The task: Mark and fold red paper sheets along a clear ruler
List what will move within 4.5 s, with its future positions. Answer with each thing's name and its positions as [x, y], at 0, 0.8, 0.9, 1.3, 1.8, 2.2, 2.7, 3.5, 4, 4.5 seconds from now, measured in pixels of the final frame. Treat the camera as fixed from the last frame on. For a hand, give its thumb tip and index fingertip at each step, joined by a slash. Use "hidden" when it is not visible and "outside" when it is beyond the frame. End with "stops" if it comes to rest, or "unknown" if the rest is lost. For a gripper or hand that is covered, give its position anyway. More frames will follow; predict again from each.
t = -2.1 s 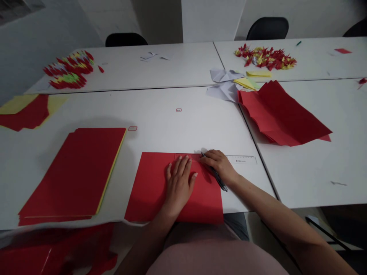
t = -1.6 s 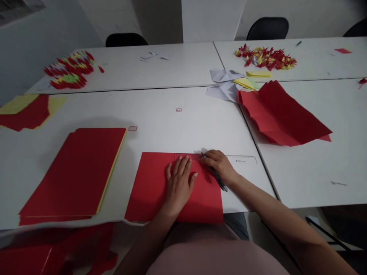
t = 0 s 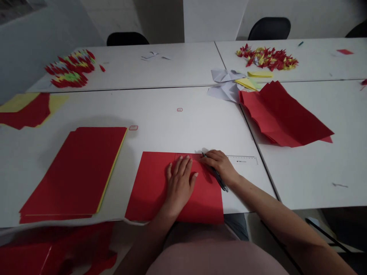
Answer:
red paper sheet: [175, 187] [177, 187] [177, 187] [176, 187] [176, 187] [176, 187] [176, 187] [177, 187] [177, 188] [184, 188]
clear plastic ruler: [216, 159] [217, 159] [217, 159] [217, 159] [217, 160] [217, 160] [217, 160] [216, 161] [216, 163] [209, 162]
black pen: [216, 173] [187, 138] [187, 138] [187, 139] [186, 139] [186, 140] [186, 139] [227, 182] [224, 184] [218, 181]
right hand: [205, 163]/[199, 162] [174, 146]/[183, 147] [175, 146]/[184, 147] [174, 146]/[183, 148] [175, 146]/[183, 149] [175, 146]/[183, 148] [175, 146]/[183, 149] [216, 172]/[207, 169] [215, 174]/[205, 173] [209, 171]/[200, 171]

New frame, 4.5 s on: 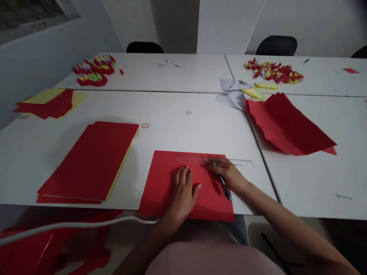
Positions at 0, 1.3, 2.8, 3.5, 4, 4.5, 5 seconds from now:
red paper sheet: [188, 184] [198, 167] [202, 185] stops
clear plastic ruler: [214, 162] [210, 147] [215, 161] [215, 159] stops
black pen: [221, 180] [218, 163] [225, 182] [217, 174] stops
left hand: [197, 184]/[194, 171] [171, 164]/[178, 160] [198, 173]/[196, 162] stops
right hand: [213, 170]/[204, 170] [211, 156]/[204, 156] [219, 173]/[207, 171] [211, 165]/[206, 165] stops

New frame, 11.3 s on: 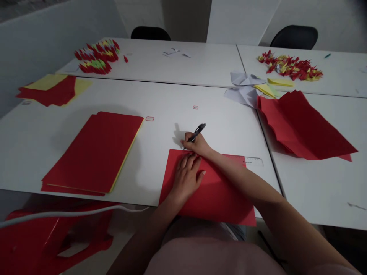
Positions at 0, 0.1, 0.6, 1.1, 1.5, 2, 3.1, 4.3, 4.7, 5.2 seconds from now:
red paper sheet: [207, 183] [207, 183] [207, 183] [207, 183] [207, 183] [206, 183] [207, 182] [209, 160] stops
clear plastic ruler: [224, 158] [224, 158] [224, 158] [224, 158] [224, 158] [222, 158] [222, 156] [240, 140] [235, 145] [197, 156]
black pen: [195, 135] [194, 135] [194, 136] [194, 136] [194, 136] [221, 138] [249, 177] [268, 174] [261, 179] [215, 188]
left hand: [203, 171]/[202, 158] [203, 171]/[202, 158] [203, 170]/[202, 158] [203, 171]/[201, 158] [204, 170]/[202, 158] [203, 171]/[202, 159] [171, 172]/[176, 165] [160, 162]/[165, 153] [159, 161]/[163, 154] [182, 166]/[184, 156]
right hand: [180, 142]/[190, 145] [181, 142]/[190, 145] [182, 143]/[190, 145] [182, 143]/[191, 145] [181, 143]/[190, 145] [202, 138]/[204, 140] [241, 164]/[232, 158] [256, 159]/[254, 153] [252, 164]/[247, 157] [222, 174]/[209, 168]

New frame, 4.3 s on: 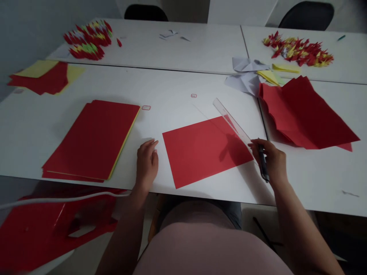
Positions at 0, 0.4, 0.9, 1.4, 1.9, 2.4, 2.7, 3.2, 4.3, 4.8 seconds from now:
red paper sheet: [205, 150] [205, 150] [207, 149] [206, 156] [204, 156] [202, 147] [194, 146] stops
clear plastic ruler: [237, 129] [231, 134] [193, 146] [182, 167] [193, 161] [212, 160] [206, 157] stops
black pen: [263, 162] [255, 166] [209, 175] [210, 177] [257, 151] [273, 147] stops
left hand: [156, 151]/[160, 142] [154, 150]/[158, 143] [178, 155]/[180, 146] [178, 147]/[178, 142] [191, 141]/[193, 133] [209, 141]/[211, 136] [207, 144]/[206, 133] [207, 146]/[206, 131] stops
right hand: [253, 148]/[251, 142] [248, 153]/[243, 146] [217, 163]/[205, 157] [207, 163]/[202, 157] [259, 143]/[249, 136] [235, 153]/[227, 144] [221, 154]/[217, 143] [216, 143]/[214, 136] stops

